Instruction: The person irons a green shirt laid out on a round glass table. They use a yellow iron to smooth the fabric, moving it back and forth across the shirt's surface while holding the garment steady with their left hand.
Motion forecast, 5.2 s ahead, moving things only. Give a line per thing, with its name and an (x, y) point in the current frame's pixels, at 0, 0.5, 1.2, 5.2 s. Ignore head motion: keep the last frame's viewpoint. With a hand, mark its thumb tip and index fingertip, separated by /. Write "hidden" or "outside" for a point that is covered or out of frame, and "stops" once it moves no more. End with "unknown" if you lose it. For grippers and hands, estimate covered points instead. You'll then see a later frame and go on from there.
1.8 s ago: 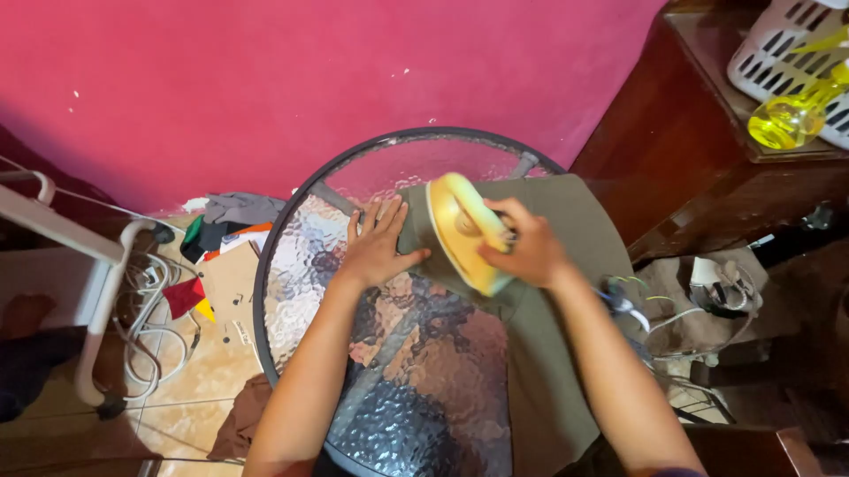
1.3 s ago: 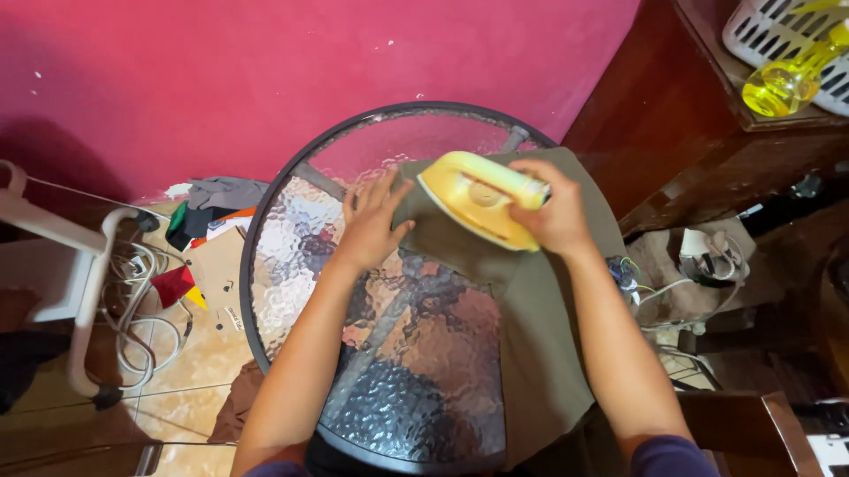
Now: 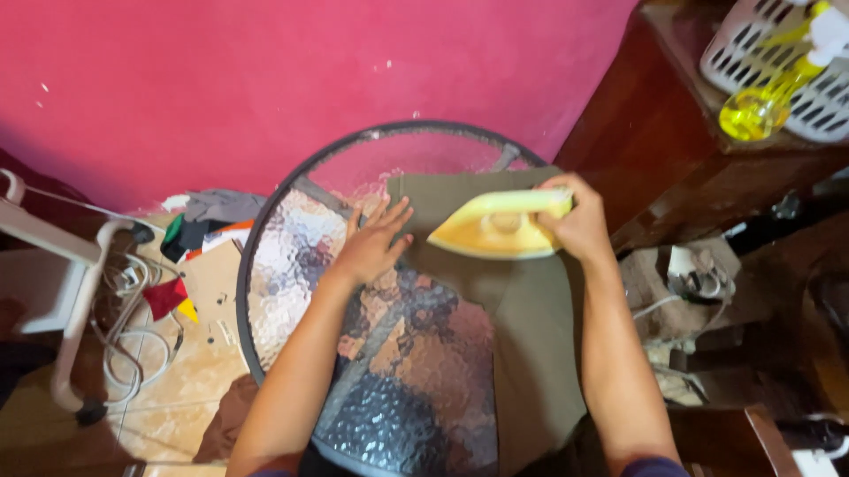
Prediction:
yellow iron: (501, 225) (496, 207) (514, 207) (454, 217)
olive green shirt: (533, 291) (528, 288) (528, 297) (511, 311)
right hand: (537, 212)/(542, 183) (516, 210)/(532, 185) (520, 208)/(541, 178) (477, 230)/(486, 202)

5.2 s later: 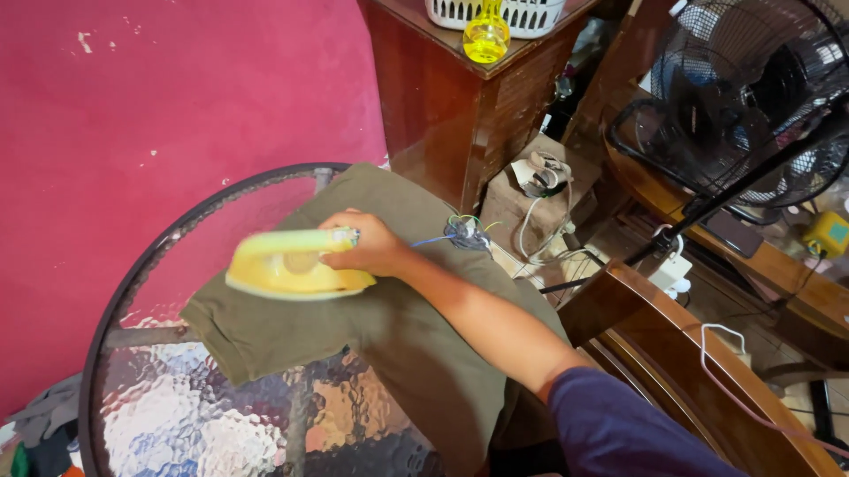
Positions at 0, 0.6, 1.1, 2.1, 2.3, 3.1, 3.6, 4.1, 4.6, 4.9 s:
yellow iron: (297, 265) (311, 285) (311, 279) (338, 195) (324, 188) (319, 210) (312, 207) (317, 211) (311, 220) (309, 211)
olive green shirt: (405, 318) (405, 318) (405, 318) (394, 299) (359, 306) (345, 298) (353, 291) stops
right hand: (327, 263)/(319, 233) (337, 268)/(319, 241) (336, 263)/(321, 236) (348, 190)/(355, 170) (335, 185)/(344, 165) (336, 203)/(336, 177) (321, 209)/(322, 174) (324, 224)/(321, 179) stops

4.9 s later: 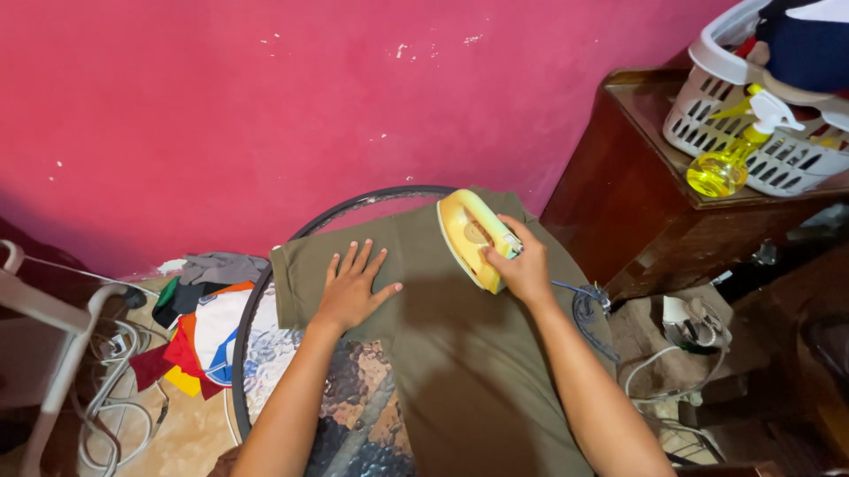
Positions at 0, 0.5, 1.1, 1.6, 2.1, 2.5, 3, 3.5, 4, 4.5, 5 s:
yellow iron: (475, 238) (456, 252) (461, 239) (471, 263) (486, 304) (488, 325) (478, 344) (465, 343) (465, 352) (477, 298) (467, 242)
olive green shirt: (467, 329) (465, 328) (463, 329) (471, 334) (473, 350) (469, 339) (469, 337) (465, 338) (467, 339) (471, 344) (467, 336)
right hand: (484, 251)/(498, 218) (475, 252)/(489, 224) (476, 256)/(494, 227) (501, 270)/(507, 236) (510, 289)/(503, 258) (505, 305)/(491, 276) (495, 319)/(483, 294) (484, 320)/(472, 293) (491, 321)/(470, 297) (509, 289)/(503, 257) (482, 266)/(501, 234)

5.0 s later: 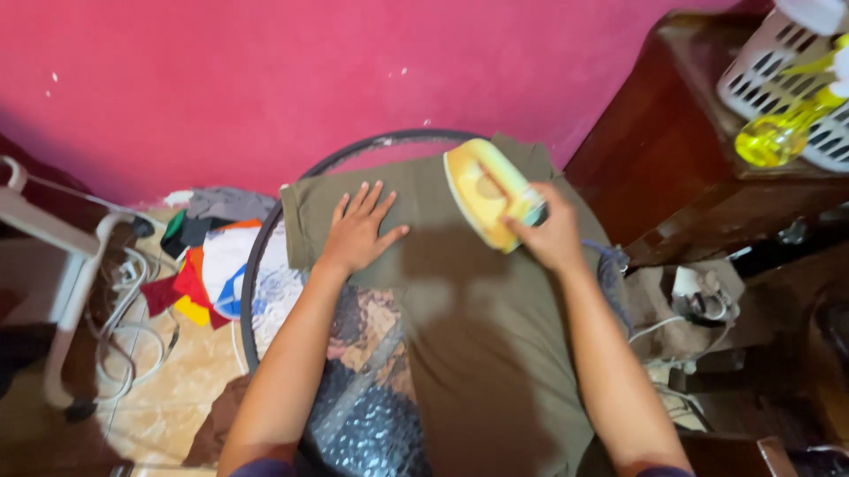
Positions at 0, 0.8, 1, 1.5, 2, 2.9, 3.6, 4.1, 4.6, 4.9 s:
yellow iron: (490, 193) (506, 216) (508, 191) (485, 198) (471, 206) (502, 212) (495, 198) (523, 218) (509, 227) (486, 219)
left hand: (408, 229)/(393, 197) (408, 230)/(394, 199) (409, 229)/(394, 198) (408, 229)/(394, 199) (408, 231)/(395, 199) (408, 229)/(375, 194) stops
right hand: (503, 220)/(527, 188) (490, 221)/(523, 181) (502, 202)/(528, 163) (497, 213)/(514, 175) (484, 220)/(500, 182) (516, 251)/(527, 189) (500, 220)/(519, 180) (514, 230)/(543, 196) (534, 228)/(542, 191) (492, 253)/(510, 193)

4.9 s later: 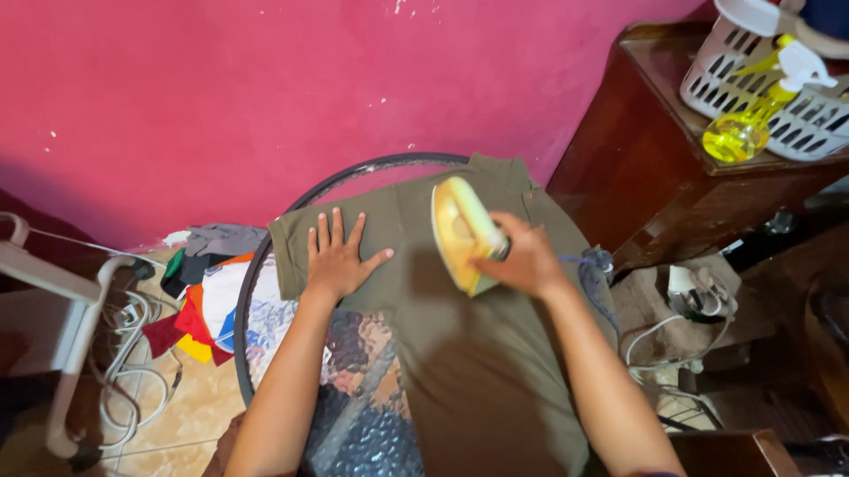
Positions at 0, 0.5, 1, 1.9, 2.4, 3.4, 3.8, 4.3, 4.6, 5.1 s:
yellow iron: (466, 235) (488, 225) (511, 232) (488, 240) (467, 188) (491, 220) (483, 228) stops
olive green shirt: (475, 305) (472, 307) (470, 303) (474, 313) (458, 296) (470, 309) (470, 309) (475, 321) (474, 316) (476, 324)
left hand: (392, 251)/(361, 219) (392, 251)/(362, 219) (392, 251)/(361, 219) (397, 248)/(366, 215) (372, 214)/(340, 189) (355, 344)/(334, 312) (430, 426)/(362, 379) (399, 416)/(400, 413) (432, 474)/(414, 446) outside
right hand: (474, 267)/(487, 208) (490, 278)/(490, 215) (512, 273)/(514, 217) (512, 238)/(521, 206) (491, 183)/(503, 170) (511, 216)/(529, 208) (503, 219)/(521, 213) stops

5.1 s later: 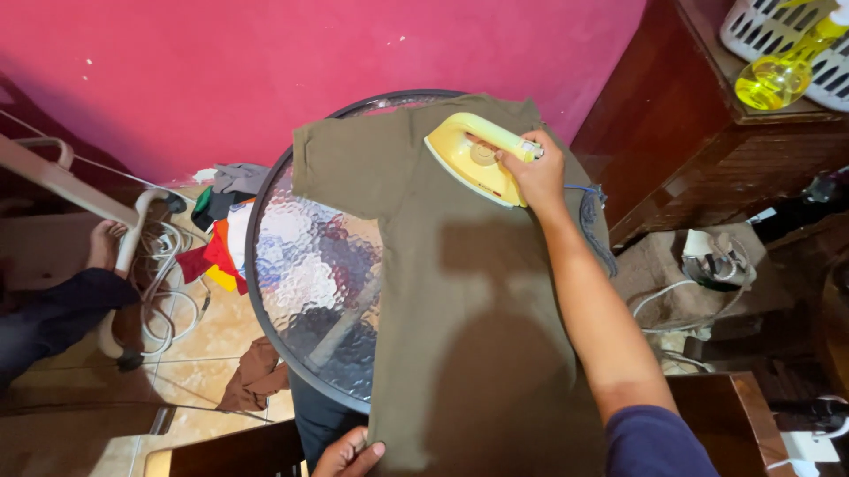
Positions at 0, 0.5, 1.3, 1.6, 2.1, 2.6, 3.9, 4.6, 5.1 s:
yellow iron: (480, 159) (475, 171) (453, 213) (434, 234) (438, 222) (442, 226) (434, 243) (439, 224) (450, 233)
left hand: (382, 447)/(395, 432) (382, 447)/(391, 445) (399, 466)/(376, 468) (402, 468)/(386, 471) (404, 476)/(395, 474) (403, 474)/(393, 468) (396, 468)/(386, 469) (403, 470)/(392, 464) (402, 470)/(387, 469)
right hand: (500, 152)/(519, 147) (505, 170)/(514, 153) (491, 202)/(484, 185) (471, 224)/(463, 205) (477, 213)/(468, 194) (481, 216)/(472, 197) (467, 228)/(457, 209) (470, 214)/(469, 193) (479, 216)/(476, 195)

